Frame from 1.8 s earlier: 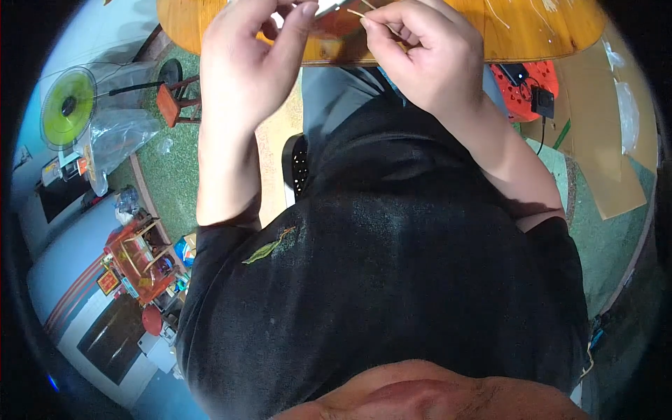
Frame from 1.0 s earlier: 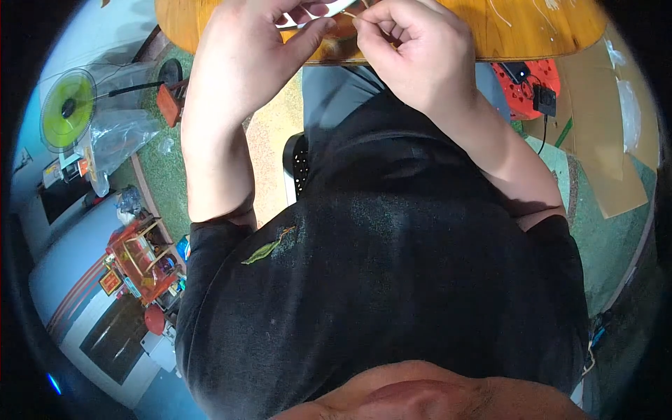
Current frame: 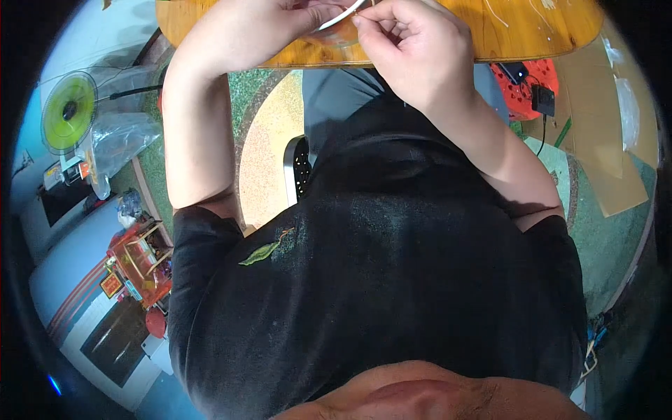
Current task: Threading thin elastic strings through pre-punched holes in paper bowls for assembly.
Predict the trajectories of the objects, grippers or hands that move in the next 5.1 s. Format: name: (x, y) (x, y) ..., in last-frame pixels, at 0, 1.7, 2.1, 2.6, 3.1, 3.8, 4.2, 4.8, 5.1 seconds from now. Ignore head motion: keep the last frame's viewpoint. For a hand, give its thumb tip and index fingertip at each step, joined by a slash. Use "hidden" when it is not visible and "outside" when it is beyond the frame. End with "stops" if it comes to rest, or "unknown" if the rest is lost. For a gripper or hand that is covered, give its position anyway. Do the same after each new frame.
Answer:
orange patterned paper bowl: (332, 15) (306, 3) (319, 12) (314, 7) (342, 15) (351, 12) (360, 7) (357, 7) (353, 8)
thin beige elastic string: (354, 14) outside (373, 4) (372, 5) (378, 5) (388, 12) (388, 20) (379, 16) (361, 6)
left hand: (343, 11)/(352, 9) (352, 2)/outside (360, 7)/outside (375, 19)/(364, 2) (370, 6)/(369, 13) outside outside outside outside
right hand: (366, 21)/(383, 23) (380, 3)/outside outside (385, 5)/outside (409, 2)/outside (412, 24)/(417, 17) (408, 32)/(411, 28) (398, 23)/(402, 24) (395, 29)/(379, 25)

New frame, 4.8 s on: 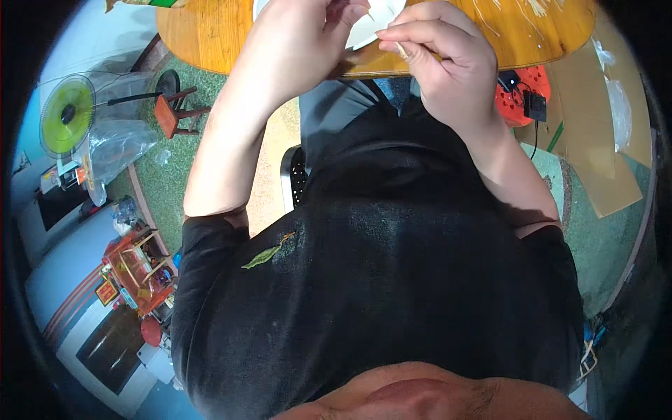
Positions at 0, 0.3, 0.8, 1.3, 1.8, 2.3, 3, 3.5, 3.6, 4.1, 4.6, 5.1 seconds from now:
orange patterned paper bowl: (357, 21) (352, 21) (353, 30) (372, 43) (360, 43) (367, 58) (356, 51) (353, 55) (354, 56) (351, 37) outside hidden
thin beige elastic string: (378, 30) (361, 20) (378, 20) (419, 19) (438, 34) (436, 52) (436, 54) (434, 65) (435, 63) (434, 85) (319, 56) outside
left hand: (362, 10)/(357, 5) outside outside outside (401, 45)/(416, 25) (428, 76)/(432, 67) (428, 70)/(426, 62) (431, 52)/(433, 52) (425, 51)/(423, 51) (428, 120)/(423, 64) (374, 73)/(334, 2) unknown
right hand: (396, 38)/(400, 39) (392, 43)/(378, 39) (389, 24)/(394, 25) (415, 39)/(405, 38) (449, 50)/(425, 39) (444, 69)/(429, 59) (439, 60)/(444, 55) (434, 70)/(443, 66) (439, 74)/(450, 71) (453, 77)/(463, 71) (482, 85)/outside unknown

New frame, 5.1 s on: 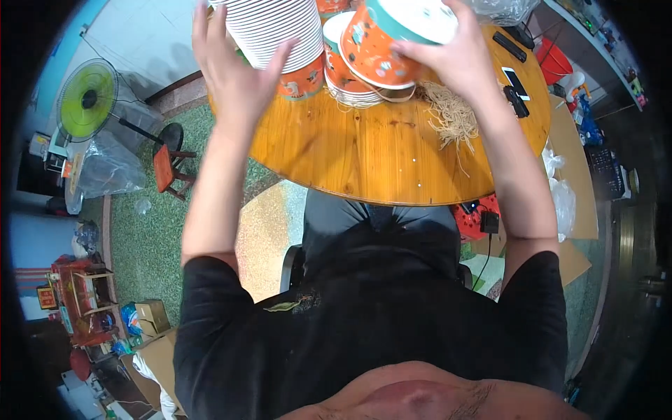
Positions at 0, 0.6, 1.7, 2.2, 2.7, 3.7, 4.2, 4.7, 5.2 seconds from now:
orange patterned paper bowl: (394, 40) (356, 45) (362, 76) stops
thin beige elastic string: (397, 99) (358, 86) (374, 102) hidden hidden hidden hidden hidden hidden
thin beige elastic string: hidden hidden hidden hidden hidden (464, 140) (456, 164) (452, 173) (442, 179)
left hand: (298, 33)/(235, 0) outside unknown
right hand: (402, 46)/(450, 4) (355, 58)/(373, 8) (546, 405)/(597, 387) (528, 360)/(574, 320) (426, 224)/(430, 200) (466, 133)/(466, 134) (464, 168)/(463, 163) (461, 174)/(459, 168) (447, 174)/(444, 165)

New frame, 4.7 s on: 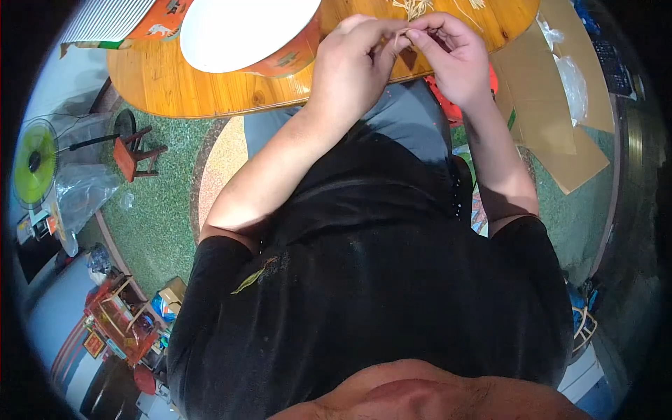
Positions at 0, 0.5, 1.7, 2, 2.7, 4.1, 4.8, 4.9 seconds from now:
orange patterned paper bowl: (254, 27) (254, 27) (254, 27) (254, 27) (239, 40) (260, 48) (252, 62) (253, 63)
thin beige elastic string: (400, 35) (385, 45) (320, 131) (320, 139) (292, 69) (290, 60) (277, 88) (278, 82)
left hand: (405, 40)/(397, 32) (376, 54)/(372, 54) (298, 148)/(301, 127) (294, 147)/(290, 137) (253, 75)/(240, 55) (276, 72)/(289, 28) (279, 94)/(261, 92) (276, 94)/(258, 94)
right hand: (416, 35)/(412, 27) (395, 38)/(387, 27) (311, 147)/(301, 112) (320, 135)/(313, 121) (302, 72)/(306, 70) (298, 64)/(292, 64) (296, 84)/(286, 83) (298, 78)/(288, 79)

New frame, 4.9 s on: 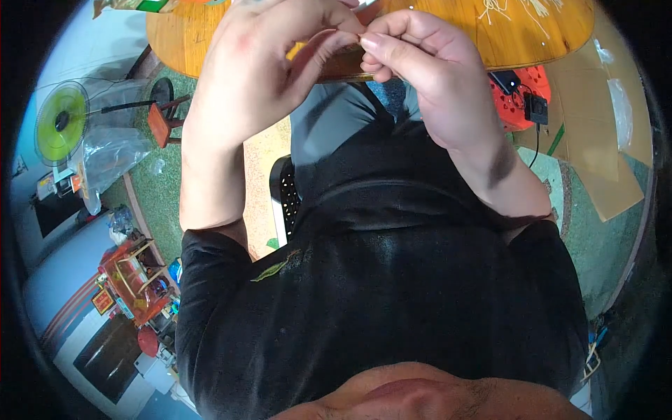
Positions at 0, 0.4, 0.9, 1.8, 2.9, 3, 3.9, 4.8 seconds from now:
orange patterned paper bowl: (331, 13) (336, 14) (340, 16) (334, 11) (350, 9) (349, 9) (359, 15) (374, 16)
thin beige elastic string: (359, 37) (360, 18) (359, 18) (353, 22) (382, 20) (382, 20) (367, 11) (371, 4)
left hand: (363, 43)/(347, 34) (340, 1)/outside (354, 5)/(361, 3) outside (356, 24)/(362, 1) (355, 26)/(359, 3) (362, 30)/(363, 9) (374, 22)/(369, 13)
right hand: (376, 41)/(363, 42) (375, 29)/(361, 27) (372, 28)/(360, 27) (356, 45)/(356, 45) outside outside outside outside

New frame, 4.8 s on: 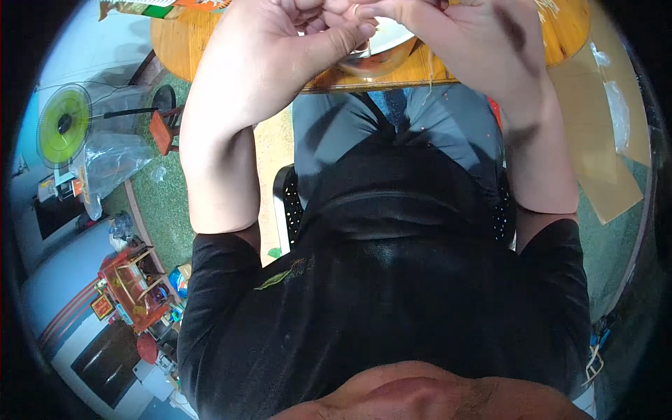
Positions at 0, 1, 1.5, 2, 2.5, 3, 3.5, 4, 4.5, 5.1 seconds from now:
orange patterned paper bowl: (368, 31) (351, 35) (350, 37) (349, 39) (356, 39) (350, 37) stops
thin beige elastic string: (363, 21) (367, 20) (366, 20) (368, 26) (371, 25) (379, 32) (384, 39) (378, 37) (378, 51) (372, 29)
left hand: (367, 37)/(362, 29) (364, 18)/(367, 19) (362, 18)/(363, 18) (366, 29)/(365, 24) (375, 29)/(370, 21) (364, 15)/(349, 1) (364, 51)/(371, 34) (367, 34)/(365, 28) (354, 75)/(359, 70) (386, 43)/(378, 14)
right hand: (396, 8)/(377, 3) (385, 47)/(397, 30) (387, 42)/(395, 29) (390, 39)/(404, 38) (390, 35)/(401, 27) (397, 30)/(390, 42) (399, 29)/(383, 40) (408, 45)/(405, 34) (411, 10)/(424, 20) (398, 28)/(398, 17)

